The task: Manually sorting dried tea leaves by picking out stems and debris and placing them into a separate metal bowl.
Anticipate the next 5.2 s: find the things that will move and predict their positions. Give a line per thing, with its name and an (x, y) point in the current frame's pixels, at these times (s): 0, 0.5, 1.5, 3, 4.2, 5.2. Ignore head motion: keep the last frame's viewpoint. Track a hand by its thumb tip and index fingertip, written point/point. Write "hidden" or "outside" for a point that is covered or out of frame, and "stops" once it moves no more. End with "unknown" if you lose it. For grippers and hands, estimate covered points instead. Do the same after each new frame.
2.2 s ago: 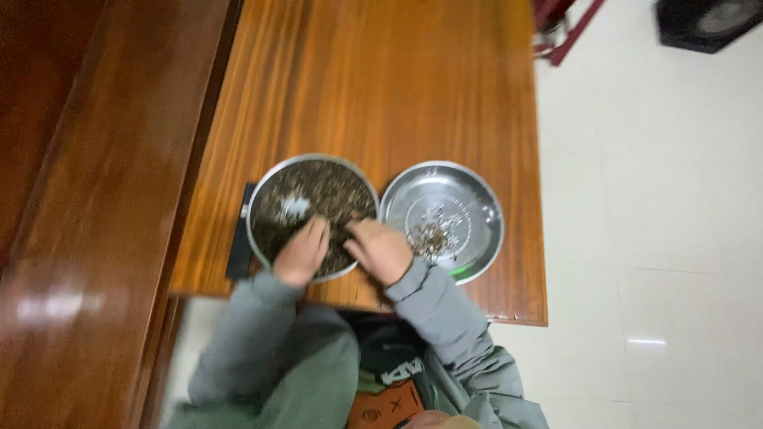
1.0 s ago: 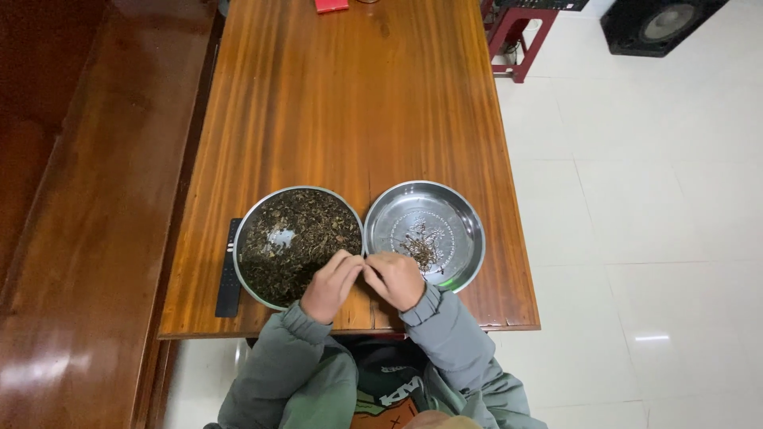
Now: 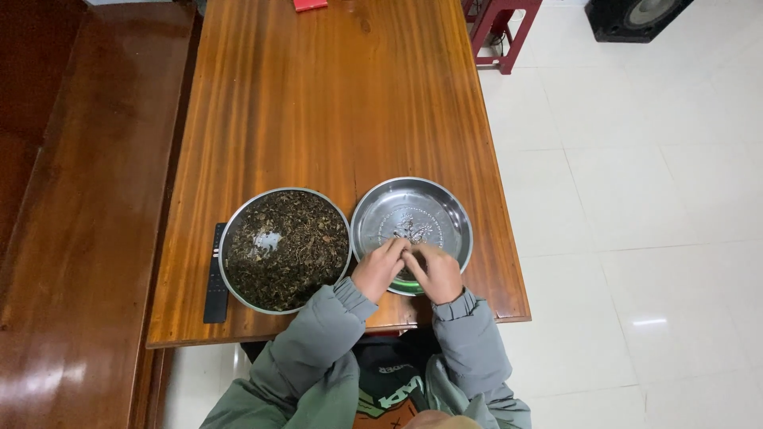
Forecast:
left hand: (403, 258)/(407, 251) (402, 268)/(404, 246) (294, 280)/(276, 261) (297, 251)/(291, 252) (390, 248)/(388, 256) (382, 259)/(383, 258)
right hand: (404, 254)/(408, 252) (400, 261)/(404, 262) (407, 249)/(404, 246) (388, 251)/(389, 244) (396, 252)/(391, 256) (401, 251)/(401, 255)

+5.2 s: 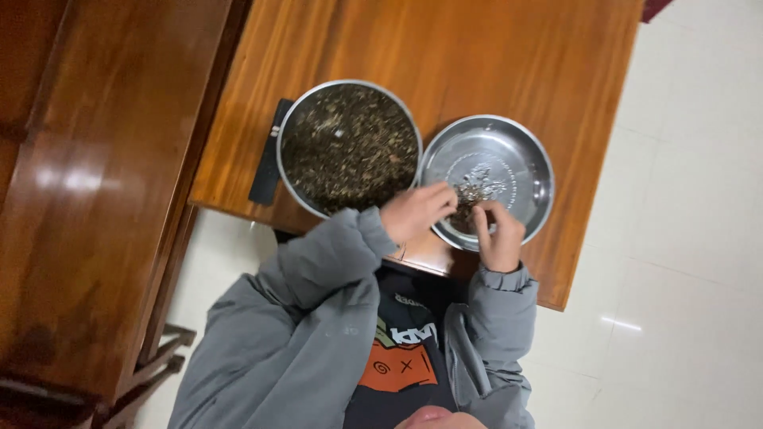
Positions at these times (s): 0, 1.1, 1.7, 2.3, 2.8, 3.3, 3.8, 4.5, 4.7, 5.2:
left hand: (448, 206)/(450, 206) (375, 137)/(379, 129) (377, 132)/(371, 128) (368, 139)/(377, 127) (368, 136)/(365, 133) (346, 169)/(350, 154) (360, 177)/(358, 178) (359, 179)/(358, 175) (362, 180)/(360, 165) (360, 180)/(365, 175)
right hand: (475, 207)/(473, 211) (467, 208)/(474, 205) (460, 209)/(467, 205) (459, 211)/(466, 206) (451, 209)/(456, 203) (423, 206)/(429, 196) (373, 185)/(377, 164) (373, 179)/(372, 176) stops

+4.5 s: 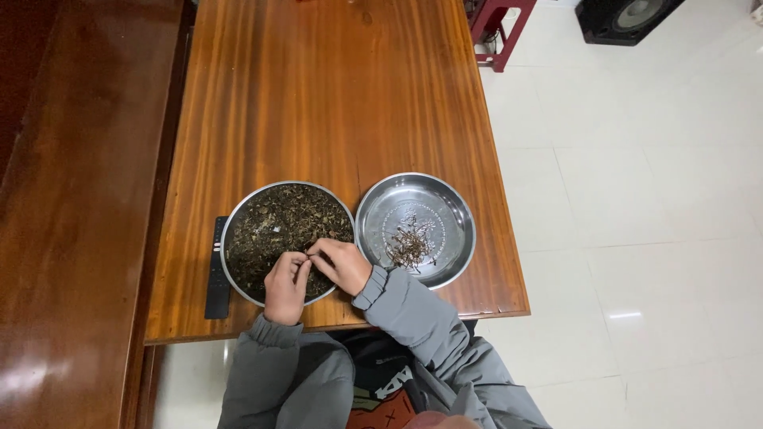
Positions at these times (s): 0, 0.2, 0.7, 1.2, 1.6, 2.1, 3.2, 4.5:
dried tea stem: (308, 256) (307, 257) (310, 258) (315, 259) (317, 258) (316, 256) (329, 260) (418, 240)
left hand: (304, 262)/(302, 259) (306, 262)/(300, 249) (304, 263)/(308, 257) (308, 261)/(312, 259) (312, 264)/(314, 258) (312, 262)/(313, 251) (326, 262)/(329, 259) (415, 241)/(423, 239)
right hand: (311, 257)/(310, 255) (313, 258)/(311, 257) (313, 258)/(312, 259) (318, 259)/(319, 258) (320, 259)/(323, 260) (318, 257)/(322, 260) (329, 266)/(323, 252) (423, 246)/(419, 244)

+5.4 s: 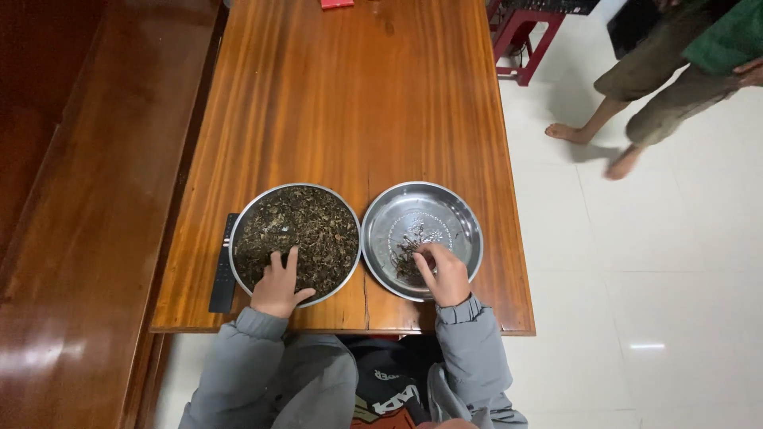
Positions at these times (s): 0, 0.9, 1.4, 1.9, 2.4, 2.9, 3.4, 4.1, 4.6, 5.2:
left hand: (313, 288)/(291, 248) (310, 244)/(312, 232) (335, 265)/(328, 245) (326, 260)/(325, 249) (330, 262)/(316, 255) (323, 267)/(312, 260) (316, 262)/(314, 256) (320, 251)/(317, 238) (308, 252)/(311, 238) (325, 237)/(325, 220)
right hand: (416, 254)/(418, 252) (407, 255)/(409, 250) (401, 255)/(403, 251) (401, 258)/(402, 252) stops

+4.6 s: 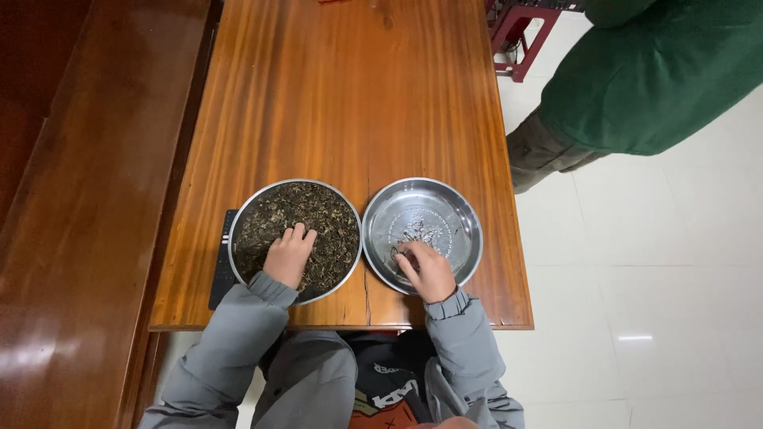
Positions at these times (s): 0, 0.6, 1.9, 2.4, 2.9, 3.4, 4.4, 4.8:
left hand: (307, 248)/(309, 234) (324, 233)/(323, 215) (306, 254)/(303, 244) (287, 252)/(280, 244) (284, 251)/(277, 244) (284, 248)/(277, 246) (291, 242)/(288, 249) (312, 224)/(297, 220)
right hand: (397, 256)/(399, 250) (398, 257)/(400, 251) (382, 248)/(385, 238) (329, 223)/(329, 216) (313, 201)/(315, 204) (308, 213)/(314, 213) (424, 248)/(424, 245) (404, 255)/(406, 249)

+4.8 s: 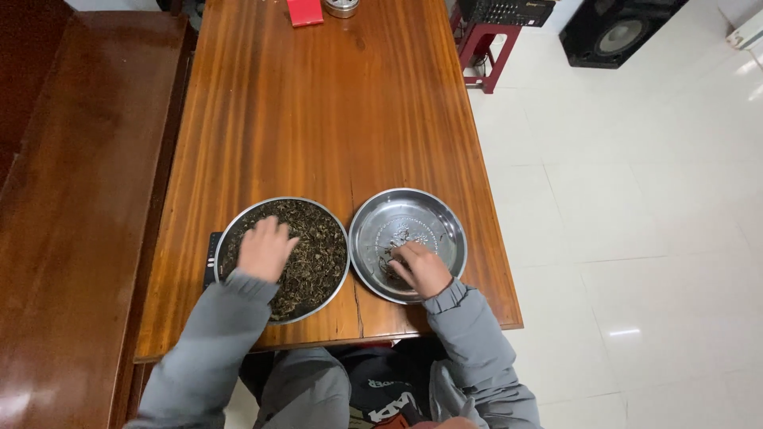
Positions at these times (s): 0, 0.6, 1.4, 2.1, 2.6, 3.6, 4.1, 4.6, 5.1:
left hand: (298, 239)/(283, 236) (300, 238)/(304, 225) (294, 239)/(300, 227) (297, 242)/(293, 232) (296, 245)/(292, 239) (302, 274)/(297, 263) (301, 277)/(295, 270) (300, 268)/(293, 270) (299, 255)/(297, 259)
right hand: (392, 262)/(393, 256) (388, 265)/(389, 257) (385, 268)/(387, 260) (382, 270)/(385, 262) (373, 270)/(376, 262) (309, 261)/(308, 252) (310, 260)/(310, 255) (309, 256)/(310, 252) (306, 252)/(308, 248)

